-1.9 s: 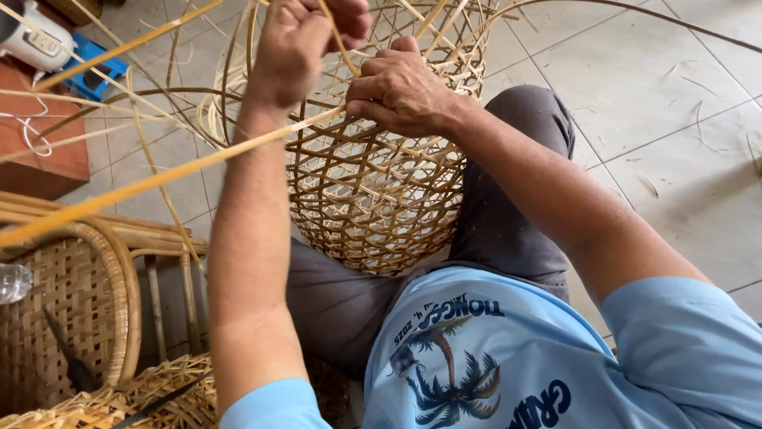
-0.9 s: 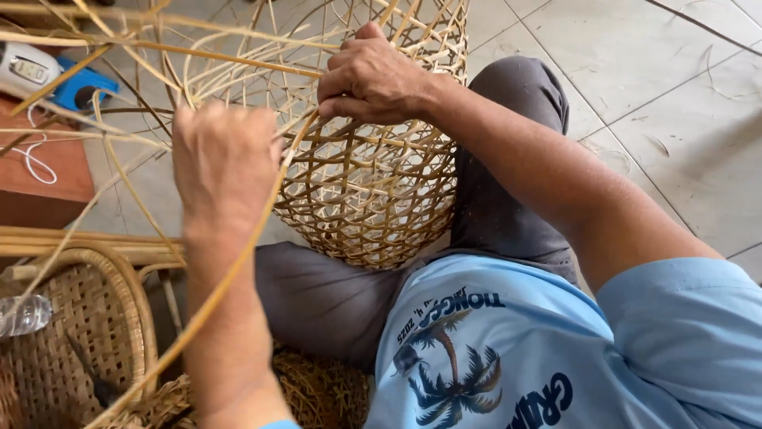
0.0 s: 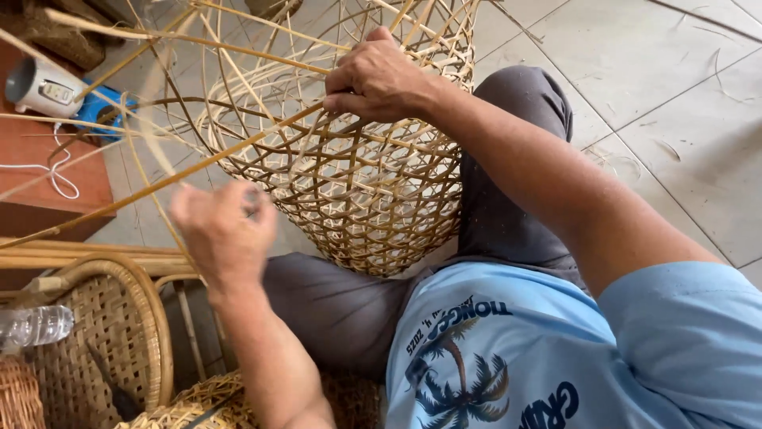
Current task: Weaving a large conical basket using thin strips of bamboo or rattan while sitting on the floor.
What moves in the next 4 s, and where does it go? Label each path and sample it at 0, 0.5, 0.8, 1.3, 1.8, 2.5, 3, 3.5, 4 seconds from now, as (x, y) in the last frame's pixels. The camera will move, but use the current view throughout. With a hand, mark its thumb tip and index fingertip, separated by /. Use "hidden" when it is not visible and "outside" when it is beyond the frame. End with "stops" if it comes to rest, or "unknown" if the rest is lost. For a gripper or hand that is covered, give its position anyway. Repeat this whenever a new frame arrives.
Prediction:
left hand: (251, 186)/(253, 191) (336, 253)/(311, 208) (89, 100)/(87, 44) (305, 95)/(299, 104) (288, 90)/(272, 94) (332, 128)/(280, 95) (310, 149)/(315, 112) (311, 139)/(321, 134) (313, 152)/(323, 116)
right hand: (317, 107)/(344, 110) (334, 70)/(347, 76) (336, 80)/(356, 89) (335, 85)/(351, 93) (339, 100)/(361, 101) (312, 108)/(359, 101) (327, 153)/(364, 105) (325, 126)/(366, 103) (335, 155)/(371, 110)

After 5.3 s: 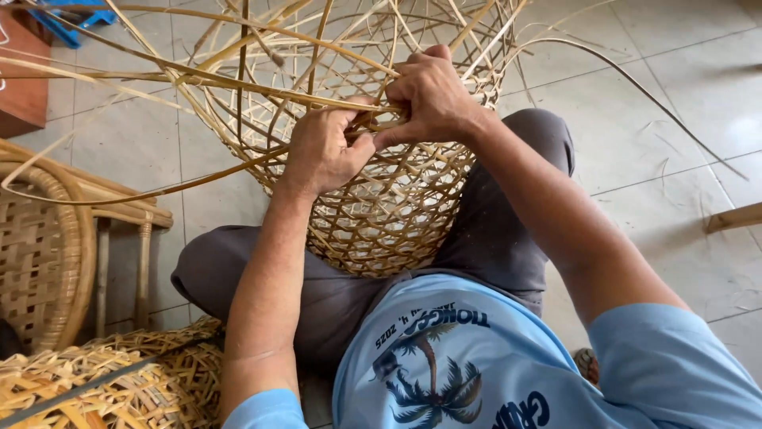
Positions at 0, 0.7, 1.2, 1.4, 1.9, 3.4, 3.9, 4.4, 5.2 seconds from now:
open-weave bamboo basket: (363, 143) (371, 141) (368, 142) (360, 141) (363, 148) (352, 152) (348, 160) (358, 161) (355, 153)
left hand: (367, 138)/(372, 107) (371, 138)/(381, 115) (373, 129)/(383, 112) (372, 123)/(379, 112) (376, 121)/(370, 138) (379, 131)/(366, 146) (382, 125)/(358, 137) (375, 130)/(361, 140) (383, 129)/(356, 144)
right hand: (371, 152)/(412, 114) (375, 156)/(416, 117) (377, 159)/(414, 119) (375, 159)/(412, 119) (376, 159)/(390, 118) (360, 93)/(365, 97) (374, 113)/(354, 64) (318, 130)/(311, 70) (300, 368)/(276, 318)

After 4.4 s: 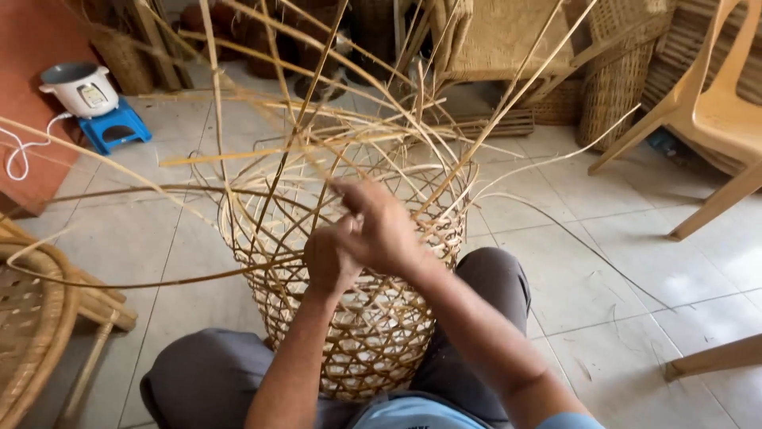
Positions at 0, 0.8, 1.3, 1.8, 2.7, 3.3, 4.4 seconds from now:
open-weave bamboo basket: (351, 256) (353, 248) (349, 247) (363, 244) (364, 245) stops
left hand: (368, 234)/(356, 240) (378, 232)/(354, 241) (346, 235)/(327, 238) (367, 239)/(354, 221) (345, 241)/(356, 228) (351, 243)/(368, 231) (364, 222)/(357, 214)
right hand: (328, 226)/(333, 183) outside/(263, 389) (274, 289)/(275, 291) unknown

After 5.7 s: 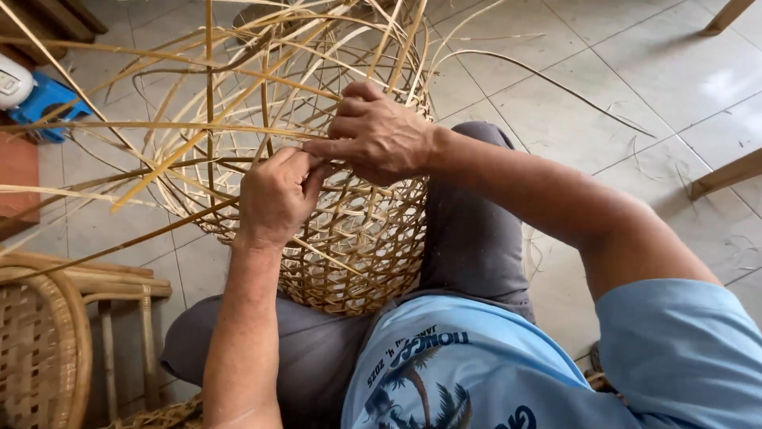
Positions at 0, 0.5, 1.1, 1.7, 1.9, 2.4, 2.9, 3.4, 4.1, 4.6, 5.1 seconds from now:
open-weave bamboo basket: (321, 173) (315, 171) (312, 165) (306, 171) (304, 171) (302, 173) (307, 167) (303, 172) (314, 177) (319, 173) (319, 173)
left hand: (326, 164)/(316, 161) (331, 169)/(313, 173) (291, 142)/(275, 135) (344, 229)/(332, 177) (356, 212)/(326, 152) (369, 215)/(325, 158) (390, 240)/(375, 187) (207, 200)/(205, 177) (274, 129)/(277, 119) (274, 135)/(280, 136) (219, 106)/(213, 82)
right hand: (334, 157)/(304, 144) (346, 177)/(339, 158) (313, 157)/(292, 133) (299, 151)/(296, 130) (281, 144)/(296, 135) (276, 138)/(308, 141) (272, 134)/(303, 138) (287, 141)/(316, 145) (290, 153)/(324, 142) (293, 155)/(323, 143) (298, 154)/(323, 140)

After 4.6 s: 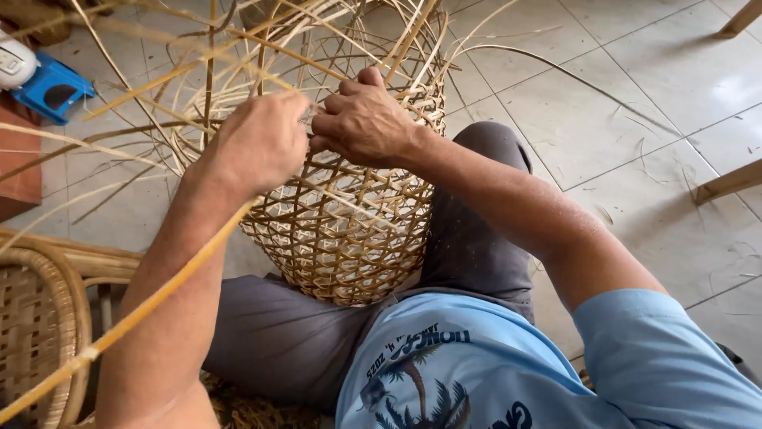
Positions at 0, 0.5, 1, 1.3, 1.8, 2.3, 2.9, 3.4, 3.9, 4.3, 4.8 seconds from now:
open-weave bamboo basket: (333, 167) (334, 167) (333, 166) (343, 170) (338, 165) (333, 151) (349, 149) (343, 150) (344, 142) (347, 138) (343, 157)
left hand: (291, 125)/(297, 127) (235, 91)/(231, 65) (208, 148)/(224, 142) (244, 138)/(240, 158) (319, 221)/(308, 208) (360, 176)/(352, 164) (276, 129)/(272, 138) (273, 163)/(266, 169) (357, 246)/(356, 175) (297, 225)/(301, 207) (304, 123)/(303, 123)
right hand: (308, 147)/(339, 137) (315, 146)/(339, 133) (316, 150)/(339, 140) (322, 147)/(341, 138) (313, 142)/(339, 135) (332, 107)/(352, 110) (345, 87)/(364, 99) (336, 92)/(359, 99) (343, 82)/(362, 90) (337, 79)/(361, 90) (329, 113)/(361, 115)

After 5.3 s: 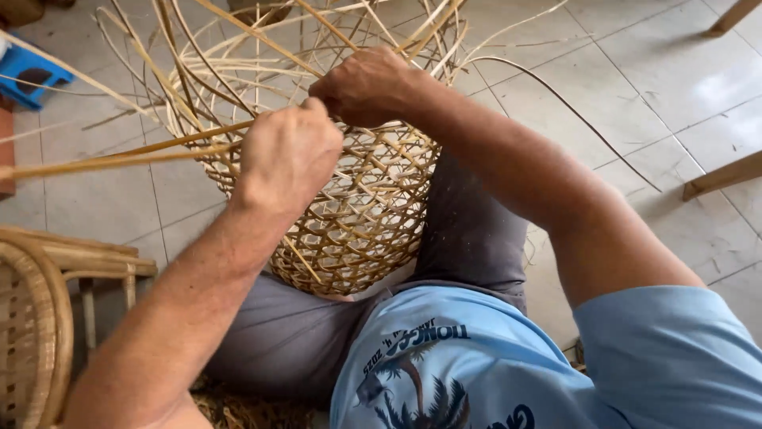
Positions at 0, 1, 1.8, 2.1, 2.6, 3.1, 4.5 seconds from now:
left hand: (299, 122)/(289, 131) (307, 141)/(270, 101) (297, 157)/(317, 140) (299, 152)/(319, 146) (298, 158)/(310, 137) (335, 134)/(308, 145) (319, 117)/(309, 141)
right hand: (319, 102)/(334, 106) (311, 121)/(344, 123) (323, 130)/(364, 129) (326, 129)/(364, 124) (324, 132)/(357, 128) (331, 143)/(364, 126) (375, 183)/(370, 128)

